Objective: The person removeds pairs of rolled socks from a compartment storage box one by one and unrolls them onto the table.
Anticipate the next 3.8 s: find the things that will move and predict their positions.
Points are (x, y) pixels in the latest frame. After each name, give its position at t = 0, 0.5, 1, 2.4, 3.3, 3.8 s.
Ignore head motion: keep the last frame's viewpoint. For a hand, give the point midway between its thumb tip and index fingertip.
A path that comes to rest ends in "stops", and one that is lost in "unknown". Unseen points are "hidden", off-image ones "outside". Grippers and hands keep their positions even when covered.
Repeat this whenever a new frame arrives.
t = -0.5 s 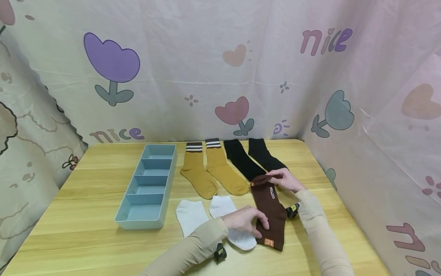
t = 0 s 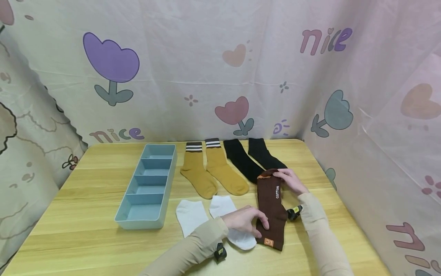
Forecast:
brown sock with orange tag: (271, 207) (276, 211) (276, 208) (284, 213) (285, 217) (281, 216)
left hand: (261, 236) (263, 235) (260, 221) (253, 212) (254, 192) (250, 185)
right hand: (270, 177) (282, 185) (286, 184) (299, 201) (311, 224) (305, 229)

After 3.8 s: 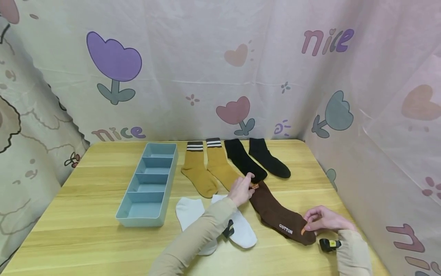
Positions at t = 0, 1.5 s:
brown sock with orange tag: (280, 216) (298, 201)
left hand: (250, 184) (267, 178)
right hand: (305, 229) (326, 214)

